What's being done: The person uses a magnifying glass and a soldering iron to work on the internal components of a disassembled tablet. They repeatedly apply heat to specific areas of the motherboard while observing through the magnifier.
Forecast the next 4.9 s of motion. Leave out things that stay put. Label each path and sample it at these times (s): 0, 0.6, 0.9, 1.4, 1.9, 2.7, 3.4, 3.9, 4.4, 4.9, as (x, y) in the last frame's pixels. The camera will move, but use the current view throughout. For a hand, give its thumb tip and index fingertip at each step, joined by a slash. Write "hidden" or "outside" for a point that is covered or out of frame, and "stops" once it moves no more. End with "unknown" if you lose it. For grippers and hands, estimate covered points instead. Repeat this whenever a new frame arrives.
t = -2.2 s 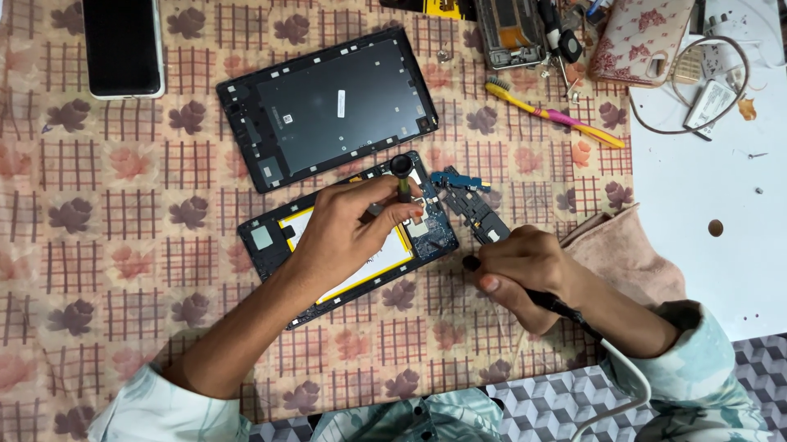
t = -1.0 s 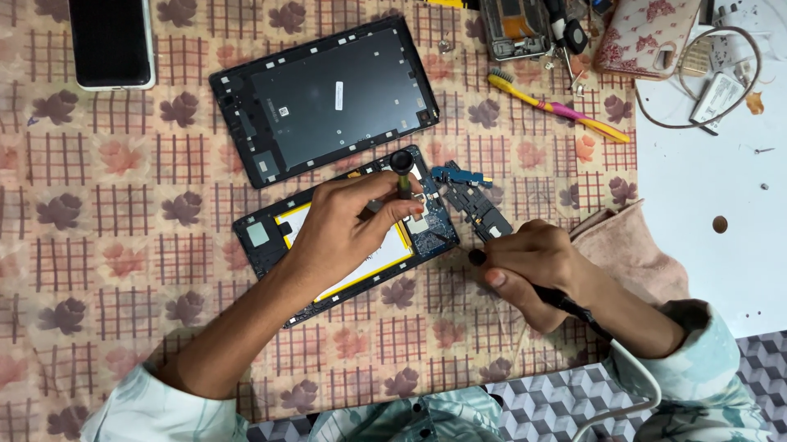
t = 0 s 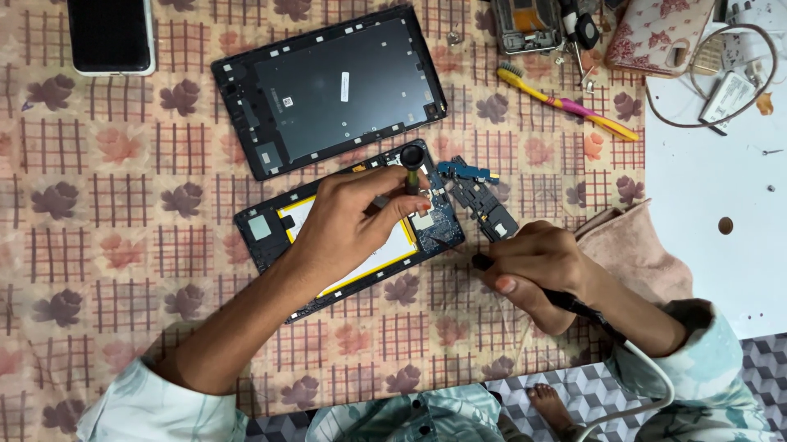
black corded soldering iron: (555, 297) (553, 299) (551, 299) (552, 300) (554, 304) (549, 313) (554, 307) stops
right hand: (503, 276)/(503, 288) (501, 281)/(506, 293) (501, 281)/(506, 293) (500, 282)/(506, 295) (502, 283)/(496, 291) (495, 294)/(497, 298) (505, 285)/(501, 291) stops

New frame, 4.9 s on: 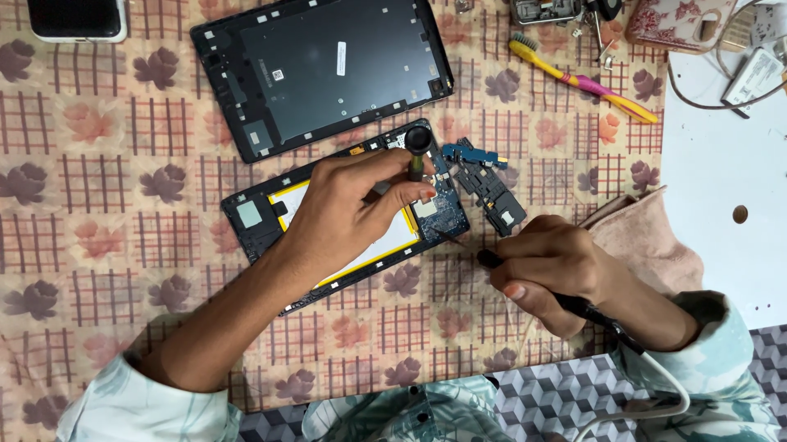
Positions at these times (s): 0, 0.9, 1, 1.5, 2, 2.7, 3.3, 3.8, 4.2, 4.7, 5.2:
right hand: (513, 281)/(505, 286) (515, 283)/(507, 290) (514, 283)/(508, 288) (509, 283)/(507, 288) (503, 286)/(503, 290) (510, 286)/(507, 293) (508, 289)/(503, 292) (506, 291)/(502, 294) stops

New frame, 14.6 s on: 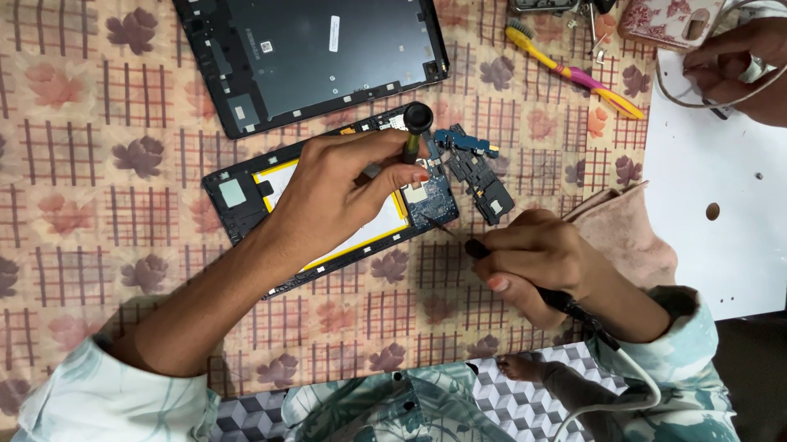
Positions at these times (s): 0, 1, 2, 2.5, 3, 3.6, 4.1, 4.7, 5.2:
green-handled tool with round black magnifier-like head: (412, 141) (414, 142) (414, 144) (414, 143) (413, 143) (415, 143) (400, 155) (409, 147) (410, 148)
right hand: (493, 274)/(489, 277) (498, 277)/(489, 272) (490, 277)/(490, 275) (491, 276)/(487, 274) (491, 272)/(484, 270) (493, 269)/(487, 266) (491, 263)/(512, 273) (506, 273)/(518, 283) (502, 277)/(534, 289)

